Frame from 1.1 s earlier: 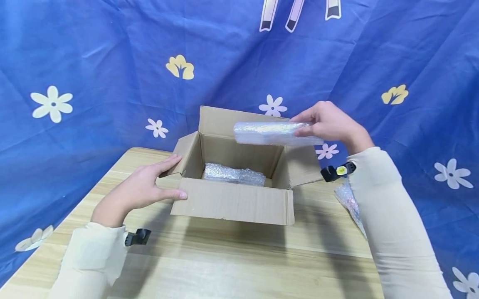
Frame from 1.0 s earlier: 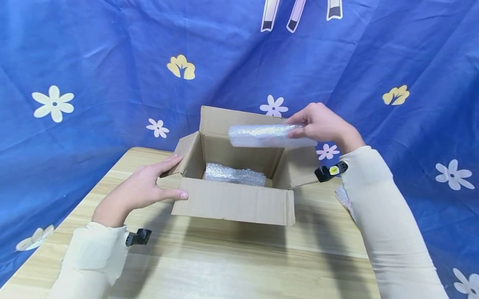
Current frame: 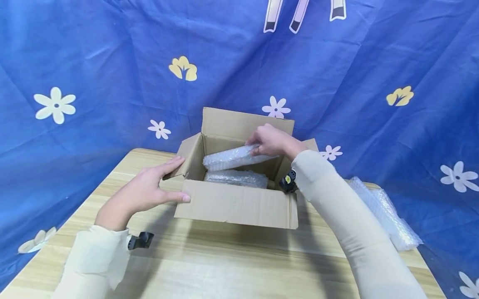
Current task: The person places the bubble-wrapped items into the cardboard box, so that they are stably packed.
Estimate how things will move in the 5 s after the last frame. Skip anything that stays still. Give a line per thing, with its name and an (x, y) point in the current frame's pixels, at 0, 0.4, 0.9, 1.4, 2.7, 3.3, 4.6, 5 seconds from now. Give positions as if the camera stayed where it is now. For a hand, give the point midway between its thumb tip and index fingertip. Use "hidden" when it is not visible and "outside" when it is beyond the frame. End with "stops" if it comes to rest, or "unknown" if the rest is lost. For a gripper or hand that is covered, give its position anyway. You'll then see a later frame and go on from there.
right hand: (236, 150) (233, 153) (236, 160) (238, 153) (318, 147) (351, 165) (356, 207) (353, 215)

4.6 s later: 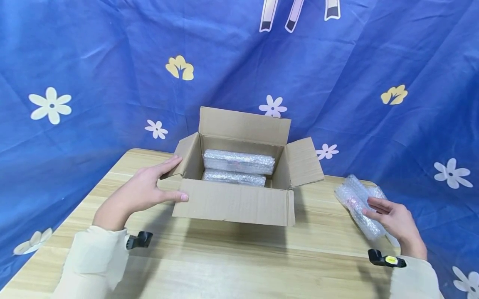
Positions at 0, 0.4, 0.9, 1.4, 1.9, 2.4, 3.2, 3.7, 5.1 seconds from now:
bubble-wrapped pink item: (358, 211) (358, 211) (355, 210) (353, 213) (350, 214) (350, 207) (364, 180) (367, 160) (290, 133)
right hand: (353, 204) (350, 213) (349, 217) (346, 219) (345, 221) (347, 213) (363, 187) (366, 165) (291, 135)

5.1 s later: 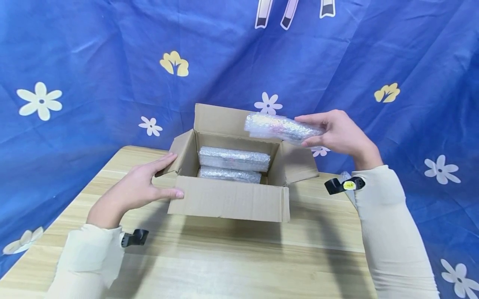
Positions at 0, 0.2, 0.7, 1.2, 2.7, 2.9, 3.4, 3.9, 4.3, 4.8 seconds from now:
bubble-wrapped pink item: (285, 131) (274, 133) (245, 145) (229, 155) (229, 176) stops
right hand: (286, 132) (275, 134) (246, 142) (227, 150) (223, 157) (234, 152) (273, 145) (316, 156) (341, 167) (350, 186)

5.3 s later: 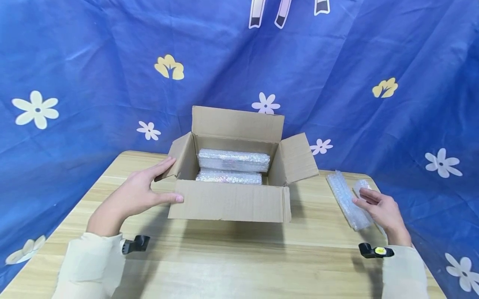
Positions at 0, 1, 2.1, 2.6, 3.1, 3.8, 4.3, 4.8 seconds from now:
thin bubble-wrapped item: (349, 200) (346, 200) (340, 200) (340, 198) (348, 184) (359, 164) (355, 143) (327, 126)
right hand: (344, 195) (338, 212) (339, 208) (342, 199) (352, 189) (371, 168) (371, 145) (338, 124)

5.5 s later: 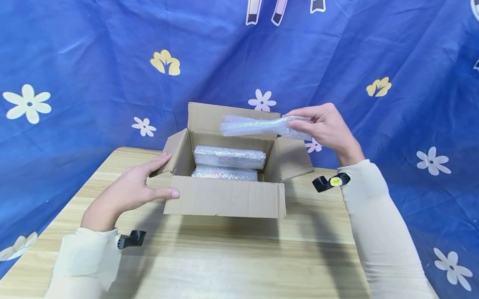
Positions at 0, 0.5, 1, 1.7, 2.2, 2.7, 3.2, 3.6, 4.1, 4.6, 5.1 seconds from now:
thin bubble-wrapped item: (269, 127) (242, 137) (229, 148) (225, 158) (226, 165) stops
right hand: (275, 120) (246, 129) (228, 137) (223, 149) (231, 142) (248, 137) (272, 136) (291, 138) (318, 146) (341, 158) (355, 176)

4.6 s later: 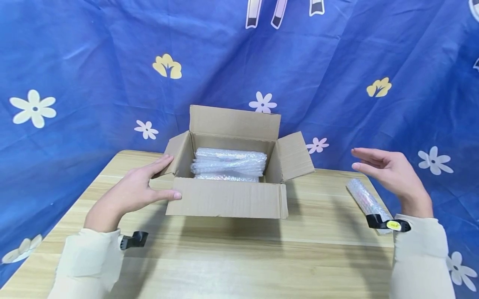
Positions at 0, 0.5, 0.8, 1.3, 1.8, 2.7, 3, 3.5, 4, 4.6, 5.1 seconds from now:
bubble-wrapped pastel item: (370, 205) (370, 205) (370, 205) (370, 205) (370, 205) (362, 205) (362, 201) (361, 188) (357, 171) (356, 155) (349, 146)
right hand: (342, 158) (357, 176) (360, 184) (362, 195) (361, 204) (364, 211) (365, 208) (364, 194) (369, 177) (368, 161) (358, 149)

